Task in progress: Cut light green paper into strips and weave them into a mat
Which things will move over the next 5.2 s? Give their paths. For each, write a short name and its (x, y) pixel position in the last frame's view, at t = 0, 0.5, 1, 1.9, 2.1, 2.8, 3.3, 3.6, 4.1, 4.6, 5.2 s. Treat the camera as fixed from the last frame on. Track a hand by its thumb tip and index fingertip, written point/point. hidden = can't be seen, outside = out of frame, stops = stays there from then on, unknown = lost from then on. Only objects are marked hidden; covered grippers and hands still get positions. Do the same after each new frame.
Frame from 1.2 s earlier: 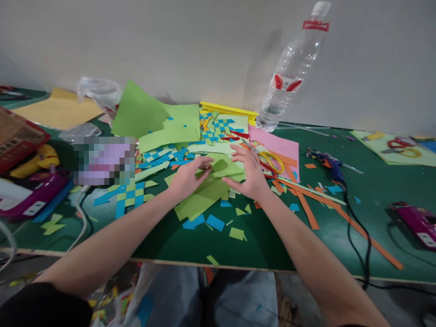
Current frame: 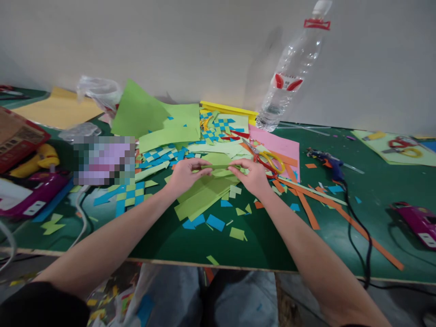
left hand: (212, 170)/(211, 167) (212, 170)/(211, 167) (209, 167)/(209, 165) (208, 167)/(208, 166) (207, 166)/(207, 166) (208, 167)/(208, 161) (208, 172)/(212, 170) (208, 172)/(212, 172) (199, 162)/(200, 156) stops
right hand: (229, 168)/(228, 168) (228, 169)/(228, 169) (230, 167)/(231, 165) (232, 166)/(232, 167) (233, 165)/(233, 166) (236, 161)/(237, 163) (239, 163)/(239, 165) (240, 162)/(239, 164) (242, 162)/(239, 161) (240, 164)/(235, 163) (239, 165)/(235, 163)

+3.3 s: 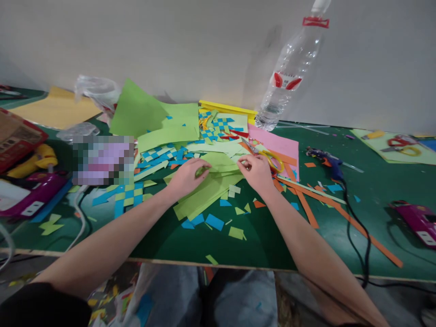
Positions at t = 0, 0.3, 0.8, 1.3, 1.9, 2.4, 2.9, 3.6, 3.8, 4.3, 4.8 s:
pale green paper strip: hidden hidden hidden (217, 148) (217, 146) (219, 145) (228, 161) (226, 166) (228, 166) (227, 166) (219, 163)
left hand: (207, 171)/(211, 170) (207, 171)/(211, 171) (198, 161)/(199, 156) (199, 162)/(198, 157) (199, 164)/(199, 157) (205, 163)/(207, 155) (214, 183)/(228, 175) (214, 183)/(226, 179) (215, 184)/(227, 179) (214, 181)/(221, 180) (205, 165)/(207, 152)
right hand: (238, 162)/(238, 164) (240, 161)/(238, 164) (241, 161)/(238, 160) (239, 163)/(234, 162) (238, 164)/(234, 163) (234, 165)/(230, 151) (235, 168)/(228, 147) (234, 170)/(228, 149) (233, 173)/(228, 150) (234, 171)/(228, 151) (230, 167)/(229, 165)

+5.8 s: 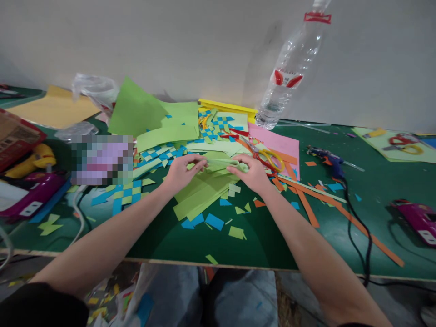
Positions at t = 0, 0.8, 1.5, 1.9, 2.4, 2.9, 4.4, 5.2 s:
light green paper strip: (221, 172) (221, 172) (221, 172) (221, 172) (221, 172) (221, 172) (217, 169) (232, 171)
pale green paper strip: (218, 163) (220, 163) (221, 163) (222, 163) (235, 155) (232, 157) (215, 167) (217, 175)
left hand: (205, 162)/(206, 165) (205, 161)/(206, 166) (205, 162)/(208, 165) (207, 164)/(208, 164) (213, 175)/(217, 163) (216, 187)/(222, 172) (204, 166)/(211, 165) (212, 176)/(213, 166)
right hand: (227, 168)/(230, 164) (234, 161)/(234, 161) (237, 158)/(236, 158) (238, 159)/(236, 157) (246, 153)/(249, 155) (243, 158)/(246, 146) (226, 178)/(219, 174) (247, 161)/(244, 151)

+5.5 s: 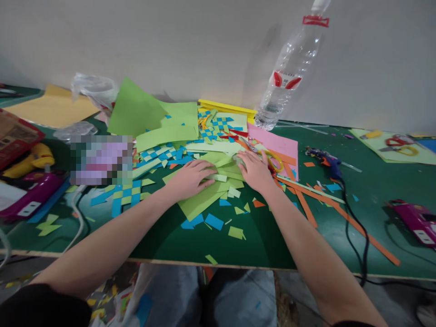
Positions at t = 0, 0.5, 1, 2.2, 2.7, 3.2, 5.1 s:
light green paper strip: (231, 173) (233, 178) (236, 180) stops
left hand: (214, 181)/(217, 174) (216, 188)/(221, 181) (216, 189)/(222, 183) (216, 189)/(221, 183) (216, 190)/(220, 183) (216, 190)/(221, 183) (212, 175)/(215, 163)
right hand: (242, 164)/(235, 157) (244, 166)/(232, 157) (241, 162)/(242, 157) (239, 160)/(233, 155) (235, 163)/(230, 156) (235, 165)/(239, 142) unknown

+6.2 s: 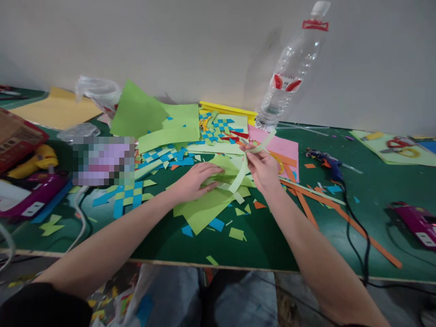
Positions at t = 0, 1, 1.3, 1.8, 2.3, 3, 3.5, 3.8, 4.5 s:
pale green paper strip: (247, 160) (244, 156) (241, 164) (231, 162) (224, 163) (220, 164) stops
left hand: (216, 183)/(225, 173) (200, 161)/(204, 158) (201, 162)/(206, 160) (202, 166)/(209, 163) (214, 173)/(215, 161) (211, 168)/(207, 171) (213, 170)/(208, 165) (212, 169)/(207, 167) (209, 165)/(209, 170)
right hand: (247, 153)/(245, 149) (257, 148)/(250, 147) (248, 153)/(243, 147) (242, 158)/(247, 140) (235, 163)/(240, 140) (233, 160)/(231, 160) (234, 161)/(234, 162) (234, 161)/(234, 162) (231, 164)/(234, 163)

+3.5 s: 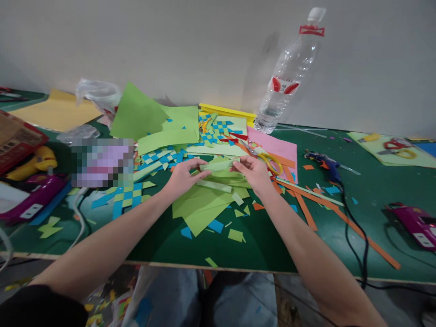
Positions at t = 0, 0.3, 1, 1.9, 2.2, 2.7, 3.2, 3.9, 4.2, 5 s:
pale green paper strip: (220, 166) (219, 166) (219, 166) (218, 166) (217, 166) (216, 166) (216, 167) (237, 150) (238, 152) (240, 167)
left hand: (212, 172)/(207, 167) (211, 171)/(206, 168) (208, 166)/(208, 172) (203, 162)/(205, 162) (203, 161)/(203, 164) (202, 160)/(203, 165) (200, 158)/(201, 163) (203, 162)/(204, 155) (212, 177)/(215, 173) (218, 193)/(220, 184)
right hand: (233, 162)/(233, 163) (233, 162)/(233, 163) (230, 165)/(233, 165) (230, 166)/(229, 164) (229, 167)/(230, 165) (229, 169)/(231, 168) (228, 168)/(230, 169) (251, 150)/(254, 150) (253, 152)/(256, 152) (251, 178)/(251, 174)

